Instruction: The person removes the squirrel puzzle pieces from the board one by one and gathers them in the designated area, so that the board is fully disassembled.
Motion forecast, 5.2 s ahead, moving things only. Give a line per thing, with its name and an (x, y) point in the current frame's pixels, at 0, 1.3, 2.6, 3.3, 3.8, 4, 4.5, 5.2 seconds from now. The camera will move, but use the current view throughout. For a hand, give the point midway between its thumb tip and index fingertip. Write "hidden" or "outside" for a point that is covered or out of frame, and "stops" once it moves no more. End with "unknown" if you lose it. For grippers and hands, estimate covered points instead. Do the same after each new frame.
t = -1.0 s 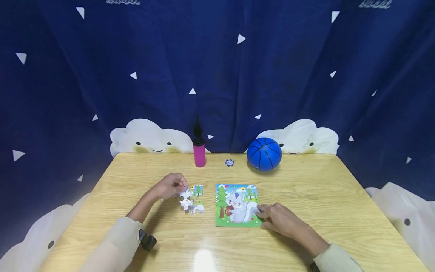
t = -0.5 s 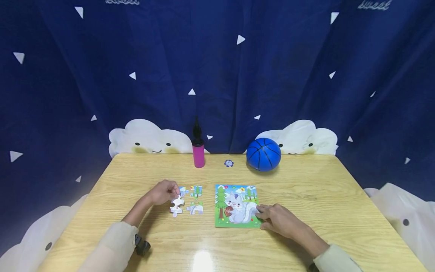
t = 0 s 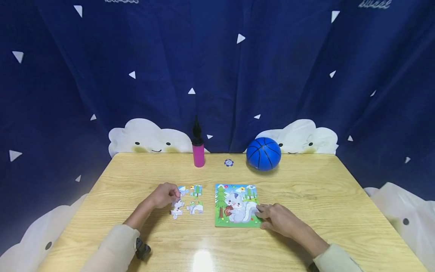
green tree and squirrel cheek puzzle piece: (223, 204) (223, 204) (225, 204) (224, 202) (223, 202) (223, 202) (222, 198) (183, 192)
left hand: (180, 198) (219, 195) (224, 202) (224, 200) (224, 200) (224, 198) (220, 189) (182, 186)

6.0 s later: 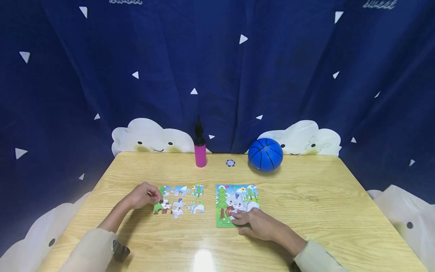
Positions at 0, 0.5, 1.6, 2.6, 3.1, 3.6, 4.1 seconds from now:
left hand: (162, 201) (161, 202) (202, 187) (245, 207) (248, 212) (248, 213) (253, 208)
right hand: (236, 225) (236, 226) (250, 218) (262, 218) stops

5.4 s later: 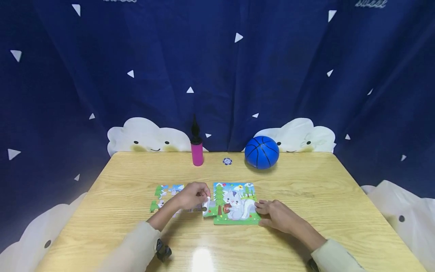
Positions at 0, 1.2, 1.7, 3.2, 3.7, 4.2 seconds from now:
squirrel tail and grass corner puzzle piece: (209, 209) (195, 225) stops
left hand: (210, 198) (198, 212) (215, 205) (233, 210) (235, 208) (236, 206)

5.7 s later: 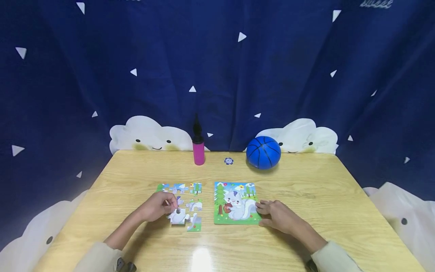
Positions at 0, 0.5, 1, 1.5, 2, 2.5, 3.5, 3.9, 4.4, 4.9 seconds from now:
white squirrel body puzzle piece: (178, 218) (175, 224) stops
tree trunk and acorn corner puzzle piece: (222, 215) (222, 215) (222, 215) (222, 215) (222, 215) (222, 215) (222, 215) (222, 212) (206, 205) (175, 209)
left hand: (177, 208) (173, 216) (175, 213) (197, 204) (216, 203) (224, 204) (227, 208) (225, 201) (207, 193) (177, 197)

